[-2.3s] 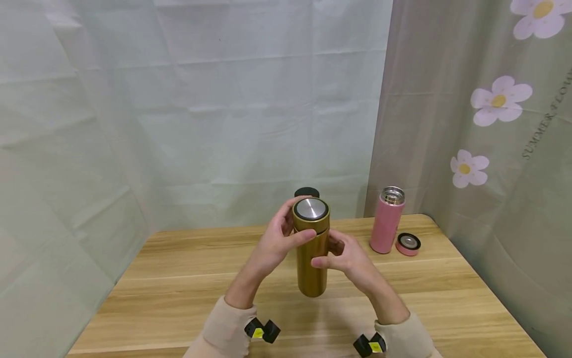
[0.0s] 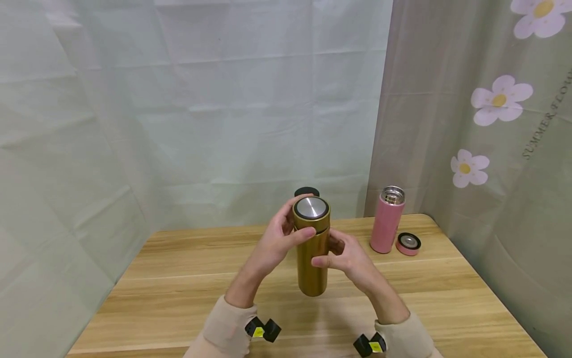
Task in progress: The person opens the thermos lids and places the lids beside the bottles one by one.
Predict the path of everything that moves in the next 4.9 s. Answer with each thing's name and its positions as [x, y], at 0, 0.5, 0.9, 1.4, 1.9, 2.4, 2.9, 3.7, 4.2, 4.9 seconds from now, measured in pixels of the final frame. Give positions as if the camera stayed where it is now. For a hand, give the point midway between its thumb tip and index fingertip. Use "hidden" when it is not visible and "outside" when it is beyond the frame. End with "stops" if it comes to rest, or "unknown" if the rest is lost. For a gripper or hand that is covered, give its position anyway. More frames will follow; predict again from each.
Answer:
gold thermos lid: [311, 214] [311, 211] [311, 213] [311, 212] [310, 212] [313, 211] [311, 210] [313, 209] [305, 202] [300, 200]
left hand: [305, 212] [305, 208] [307, 210] [304, 210] [306, 209] [304, 210] [307, 208] [304, 207] [296, 200] [292, 199]

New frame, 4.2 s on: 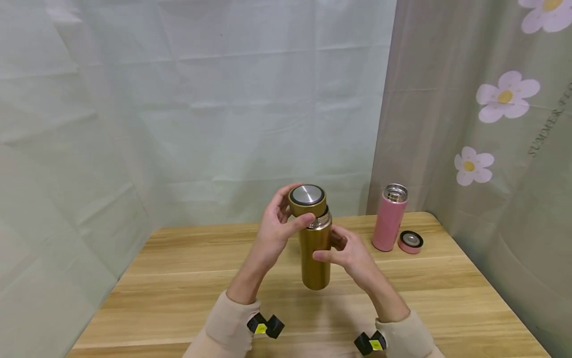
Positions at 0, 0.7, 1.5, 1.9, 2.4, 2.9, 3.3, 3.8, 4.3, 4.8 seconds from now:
gold thermos bottle: [316, 252] [317, 250] [317, 248] [318, 248] [318, 248] [309, 249] [303, 246] [287, 245] [268, 238] [254, 236]
gold thermos lid: [307, 201] [302, 198] [297, 200] [284, 204] [279, 207] [270, 213] [260, 216] [247, 220] [233, 229] [223, 239]
left hand: [298, 198] [294, 197] [287, 198] [276, 202] [271, 205] [256, 211] [246, 216] [233, 219] [223, 227] [214, 238]
right hand: [305, 240] [307, 238] [307, 238] [308, 237] [306, 239] [297, 239] [290, 234] [273, 234] [256, 229] [241, 227]

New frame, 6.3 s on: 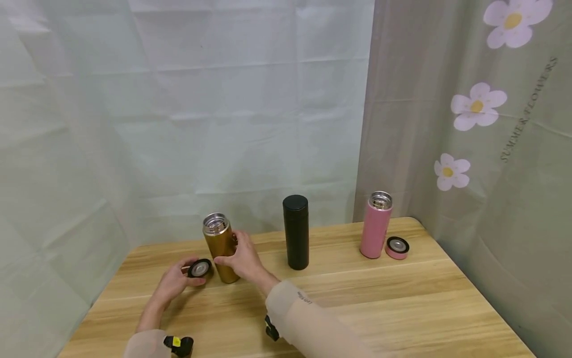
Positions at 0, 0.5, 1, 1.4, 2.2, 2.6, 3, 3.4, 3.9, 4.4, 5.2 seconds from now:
left hand: [191, 269] [191, 270] [191, 270] [189, 264] [167, 223] [185, 218] [220, 220] [253, 227] [272, 232] [275, 229] [276, 222]
right hand: [211, 246] [208, 244] [211, 245] [215, 243] [225, 235] [239, 230] [265, 227] [294, 223] [304, 220] [305, 216] [300, 210]

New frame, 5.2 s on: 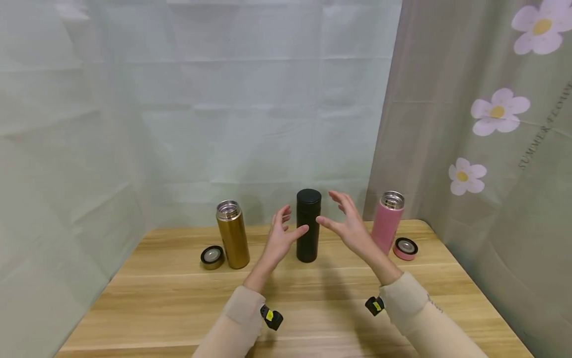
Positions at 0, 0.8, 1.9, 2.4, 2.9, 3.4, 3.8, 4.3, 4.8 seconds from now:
black thermos bottle: [307, 232] [307, 232] [308, 232] [306, 233] [306, 242] [305, 248] [304, 249] stops
left hand: [288, 215] [297, 217] [300, 221] [298, 222] [300, 229] [301, 237] [299, 237] [297, 238] [298, 242]
right hand: [313, 205] [308, 199] [306, 199] [304, 198] [299, 204] [295, 209] stops

